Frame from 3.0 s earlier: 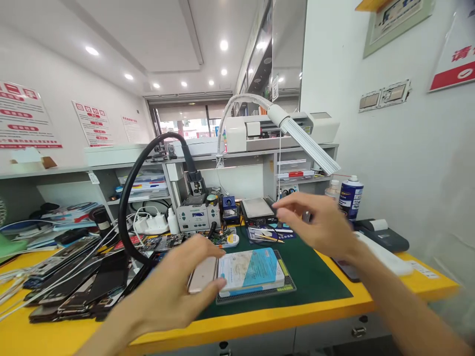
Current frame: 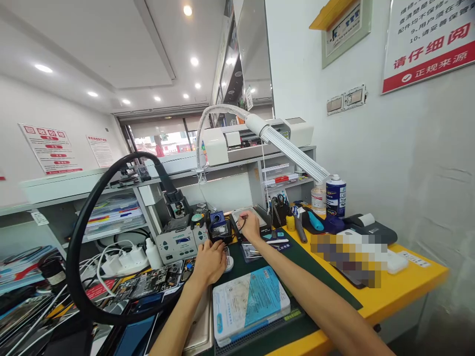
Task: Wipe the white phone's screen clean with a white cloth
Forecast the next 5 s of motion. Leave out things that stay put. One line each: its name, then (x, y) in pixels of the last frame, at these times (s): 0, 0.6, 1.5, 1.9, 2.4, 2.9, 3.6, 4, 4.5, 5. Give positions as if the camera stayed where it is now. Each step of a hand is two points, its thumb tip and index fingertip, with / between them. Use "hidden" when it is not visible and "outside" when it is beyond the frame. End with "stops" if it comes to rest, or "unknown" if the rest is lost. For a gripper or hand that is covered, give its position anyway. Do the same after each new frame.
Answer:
small round white spool: (229, 263) (228, 264) (228, 262) (194, 226) (198, 219) stops
left hand: (224, 251)/(226, 244) (221, 255)/(223, 254) (229, 267)/(225, 263) (197, 229)/(193, 227) (201, 221)/(195, 222) (213, 227)/(206, 221) outside/(179, 326) outside outside outside
right hand: (235, 218)/(237, 215) (229, 235)/(230, 229) unknown

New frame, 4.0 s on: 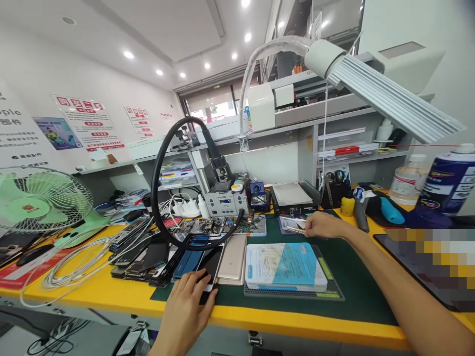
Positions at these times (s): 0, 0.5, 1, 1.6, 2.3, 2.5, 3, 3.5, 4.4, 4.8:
white phone with gold back: (232, 257) (232, 257) (232, 257) (232, 257) (232, 257) (232, 257) (232, 257) (233, 259) (224, 265) (224, 265)
left hand: (213, 289)/(214, 279) (205, 300)/(193, 288) (209, 292)/(190, 279) (211, 283)/(193, 270) (234, 284)/(231, 262) (242, 292)/(237, 265) (235, 291)/(234, 271) (232, 280)/(233, 266) (251, 314)/(243, 281) (250, 311)/(244, 281)
right hand: (308, 235)/(310, 236) (307, 236)/(311, 238) (308, 236)/(310, 235) (308, 236)/(310, 235) (308, 236)/(310, 236) (308, 236)/(310, 236) (308, 237)/(310, 236) (308, 237)/(311, 238) (301, 228)/(307, 232) (270, 233)/(272, 233)

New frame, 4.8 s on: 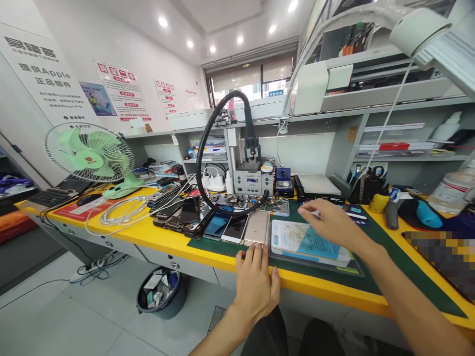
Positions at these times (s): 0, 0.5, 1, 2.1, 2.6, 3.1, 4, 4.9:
white phone with gold back: (257, 228) (256, 237) (254, 240) (256, 251) (252, 268) (220, 267) (303, 214) (313, 234)
left hand: (275, 268)/(271, 246) (270, 284)/(270, 259) (265, 288)/(267, 267) (257, 279)/(265, 270) (240, 291)/(257, 284) (196, 275)/(195, 263) (278, 217)/(280, 213) (283, 233)/(285, 212)
right hand: (302, 210)/(301, 212) (273, 240)/(268, 241) (255, 249)/(257, 248) (261, 246)/(260, 245) (263, 244)/(262, 248) (272, 244)/(255, 240) (314, 229)/(301, 225) (311, 225)/(306, 226)

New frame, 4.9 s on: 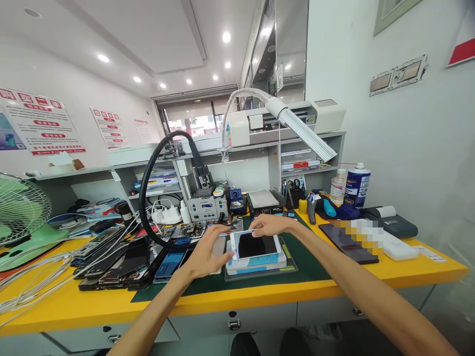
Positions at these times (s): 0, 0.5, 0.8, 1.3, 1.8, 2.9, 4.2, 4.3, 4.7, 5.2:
small wooden-handled brush: (276, 227) (276, 227) (276, 227) (270, 227) (287, 197) hidden hidden hidden hidden hidden
left hand: (231, 251)/(231, 230) (233, 258)/(237, 229) (236, 258)/(243, 228) (235, 259)/(241, 235) stops
right hand: (253, 236)/(253, 239) (260, 225)/(259, 230) (274, 219)/(273, 222) (280, 233)/(279, 231) (287, 189)/(288, 195) (282, 231)/(284, 228) (295, 170)/(297, 173) (295, 171)/(296, 174) (293, 175)/(294, 177) (295, 181)/(298, 181)

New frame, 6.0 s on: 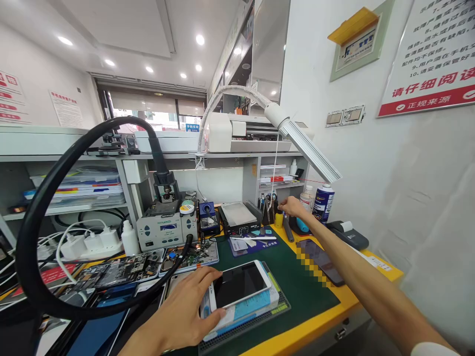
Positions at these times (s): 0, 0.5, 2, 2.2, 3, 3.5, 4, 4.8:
slim white stick tool: (265, 237) (263, 239) (274, 192) (273, 195) hidden hidden hidden hidden
right hand: (277, 205)/(279, 204) (264, 230)/(264, 232) (264, 192)/(266, 190) (264, 193)/(266, 191) (261, 184)/(264, 181) (267, 181)/(270, 177) (269, 191)/(271, 190) (272, 194)/(275, 193)

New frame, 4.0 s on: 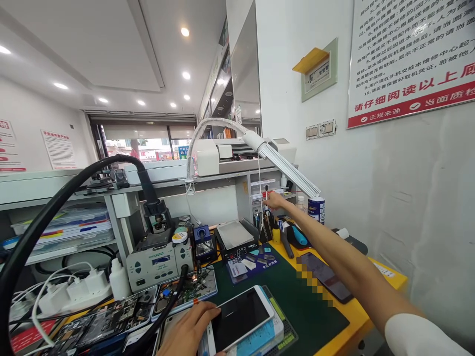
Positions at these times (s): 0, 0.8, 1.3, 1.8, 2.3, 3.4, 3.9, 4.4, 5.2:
right hand: (262, 206)/(265, 205) (266, 209)/(269, 207) (265, 212)/(266, 210) (255, 243)/(260, 252) (254, 252)/(259, 260) (258, 258)/(258, 261) (255, 264)/(254, 267) (258, 263)/(257, 266) (270, 245)/(266, 248)

